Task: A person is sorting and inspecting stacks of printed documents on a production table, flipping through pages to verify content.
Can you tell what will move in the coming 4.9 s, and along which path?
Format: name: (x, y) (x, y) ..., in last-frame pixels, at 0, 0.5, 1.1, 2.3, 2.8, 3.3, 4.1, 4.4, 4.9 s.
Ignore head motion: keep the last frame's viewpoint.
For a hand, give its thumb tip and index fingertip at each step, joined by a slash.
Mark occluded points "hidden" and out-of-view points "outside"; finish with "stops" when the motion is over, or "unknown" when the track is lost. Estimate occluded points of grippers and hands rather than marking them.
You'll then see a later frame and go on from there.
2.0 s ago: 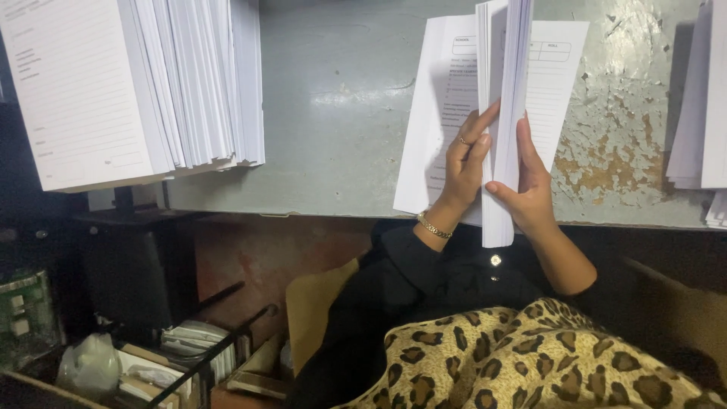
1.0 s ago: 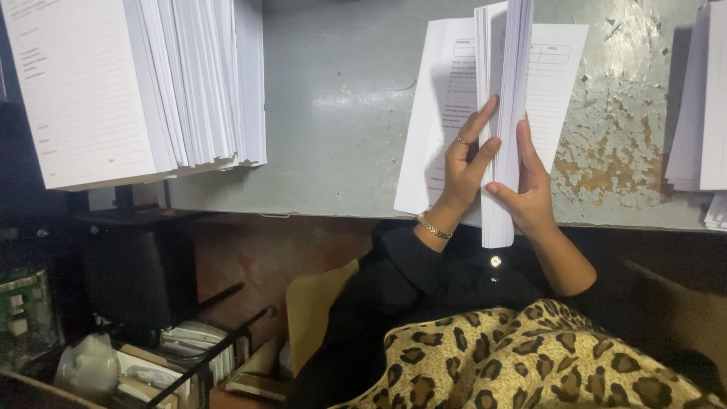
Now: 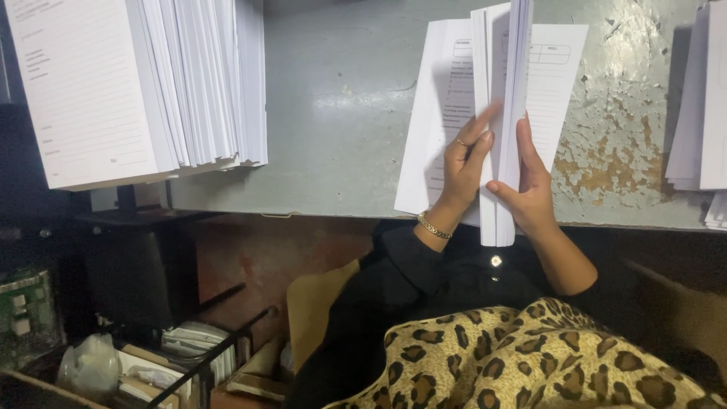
left hand: (487, 134)/(492, 101) (495, 136)/(496, 103) (498, 138)/(498, 106) (501, 138)/(487, 107) (492, 134)/(498, 112) (485, 134)/(494, 110) (487, 138)/(495, 117) (480, 136)/(488, 108) (485, 138)/(494, 113)

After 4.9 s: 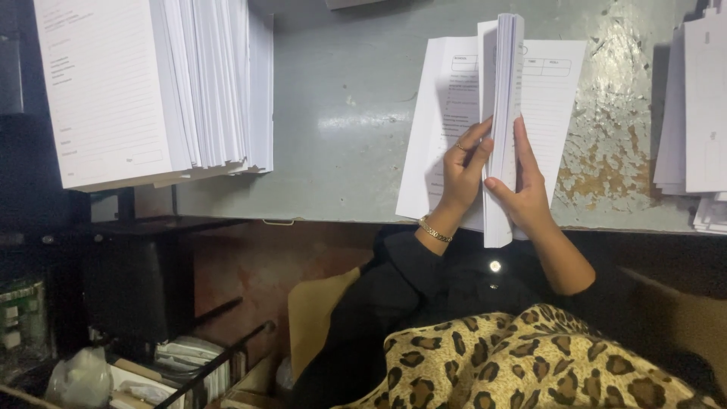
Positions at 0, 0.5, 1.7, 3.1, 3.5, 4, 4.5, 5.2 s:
left hand: (485, 140)/(493, 117) (487, 139)/(495, 114) (485, 136)/(492, 110) (485, 135)/(482, 104) (494, 137)/(494, 112) (495, 136)/(490, 106) (498, 138)/(494, 106) (470, 129)/(481, 100)
right hand: (484, 176)/(524, 116) (482, 177)/(521, 117) (482, 176)/(519, 116) (481, 177)/(517, 116) (481, 179)/(518, 117) (484, 176)/(520, 116) (482, 178)/(519, 115) (530, 167)/(532, 123)

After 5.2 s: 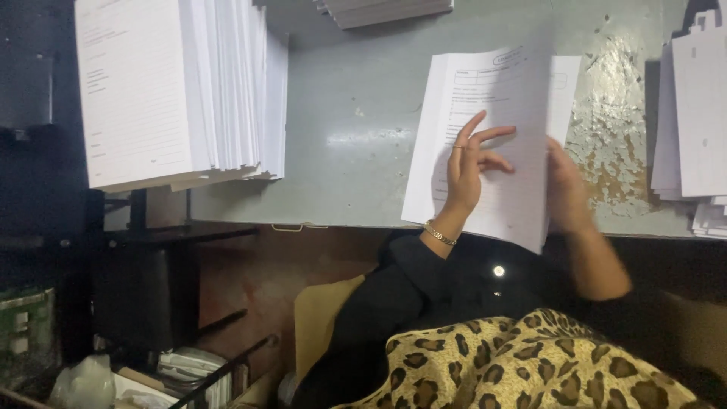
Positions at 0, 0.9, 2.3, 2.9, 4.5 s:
bundle of printed forms: (491, 145) (331, 289) (268, 198) (271, 197) outside
left hand: (471, 137)/(482, 111) (315, 285)/(313, 270) (282, 222)/(271, 223) (279, 220)/(273, 225) (425, 246)/(413, 204)
right hand: (529, 172)/(530, 132) (377, 244)/(394, 209) (362, 159)/(365, 155) (370, 168)/(367, 161) outside

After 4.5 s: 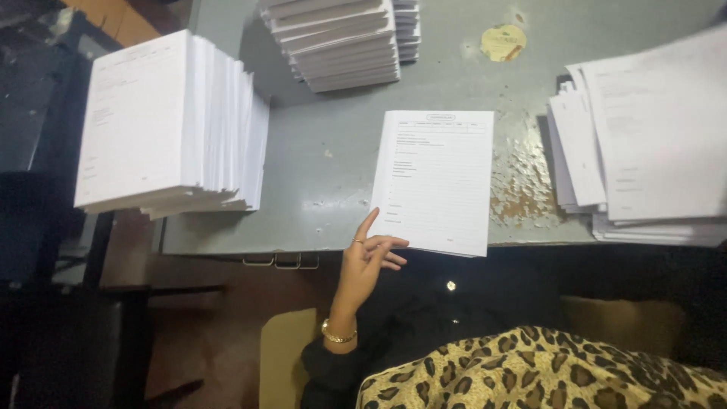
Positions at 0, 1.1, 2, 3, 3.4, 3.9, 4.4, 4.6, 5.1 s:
bundle of printed forms: (434, 182) (434, 180) (427, 174) (422, 160) stops
left hand: (387, 244)/(376, 210) (430, 169)/(441, 164) (417, 166)/(433, 160) (423, 169)/(419, 143) (425, 173)/(430, 156) (420, 169)/(422, 149) (427, 173)/(429, 155) stops
right hand: (716, 167)/(710, 197) (468, 248)/(461, 256) (426, 211)/(445, 163) (419, 205)/(447, 158) stops

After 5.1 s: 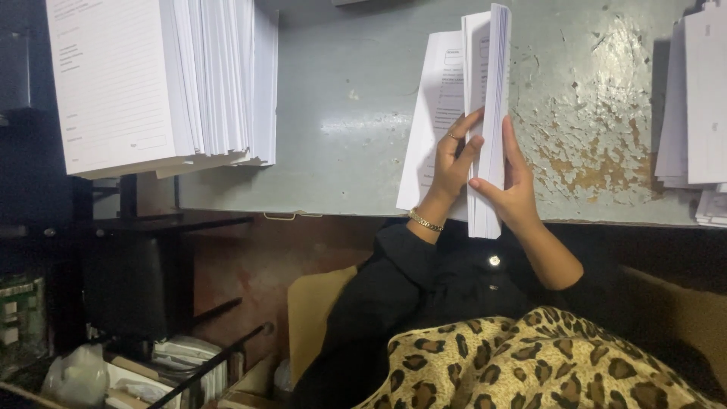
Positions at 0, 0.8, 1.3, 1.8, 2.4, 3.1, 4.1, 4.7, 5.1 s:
left hand: (477, 135)/(484, 108) (479, 132)/(485, 106) (471, 128)/(474, 97) (482, 133)/(484, 107) stops

